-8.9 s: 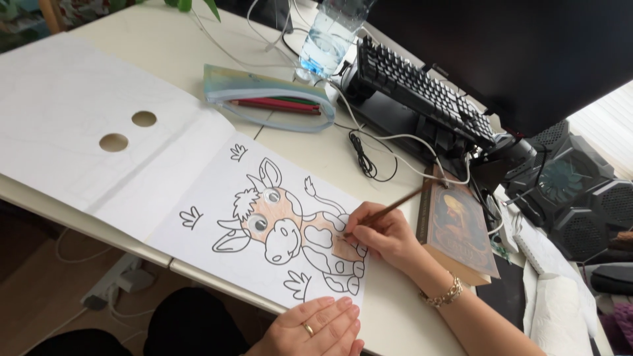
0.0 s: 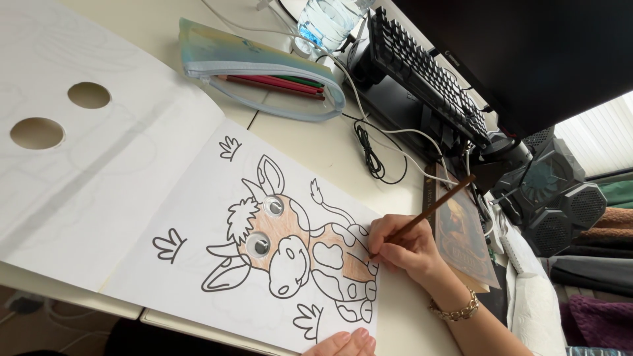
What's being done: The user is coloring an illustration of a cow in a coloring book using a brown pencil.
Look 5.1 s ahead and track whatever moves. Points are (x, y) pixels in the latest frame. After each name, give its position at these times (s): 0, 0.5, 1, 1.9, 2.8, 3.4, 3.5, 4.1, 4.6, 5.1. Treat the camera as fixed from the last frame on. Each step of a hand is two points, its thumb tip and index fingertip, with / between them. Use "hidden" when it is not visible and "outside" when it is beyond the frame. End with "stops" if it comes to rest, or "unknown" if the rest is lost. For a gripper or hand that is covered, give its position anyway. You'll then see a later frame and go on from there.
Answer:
brown colored pencil: (422, 217) (422, 223) (434, 210) (413, 209) (403, 219) (409, 218) (408, 219) (416, 215) (413, 219) (418, 212)
right hand: (382, 249)/(379, 251) (378, 250)/(373, 248) (394, 221)/(392, 221) (379, 243)/(374, 244) (377, 244)/(373, 244) (374, 242)/(368, 242) (374, 243)/(368, 241) (377, 241)/(373, 244) (381, 248)/(377, 249) (382, 250)/(378, 251)

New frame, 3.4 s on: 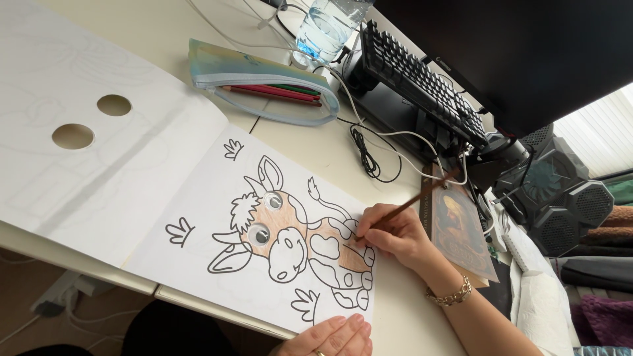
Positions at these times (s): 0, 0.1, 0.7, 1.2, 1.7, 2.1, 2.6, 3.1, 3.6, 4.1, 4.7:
brown colored pencil: (401, 209) (401, 210) (408, 206) (404, 209) (408, 202) (410, 203) (413, 206) (408, 207) (407, 202) stops
right hand: (369, 234)/(364, 233) (370, 234)/(363, 233) (372, 233)/(369, 235) (375, 239)/(371, 239) (376, 240)/(373, 242) (378, 242)/(374, 243) (377, 240)/(374, 242) (375, 237)/(370, 238) stops

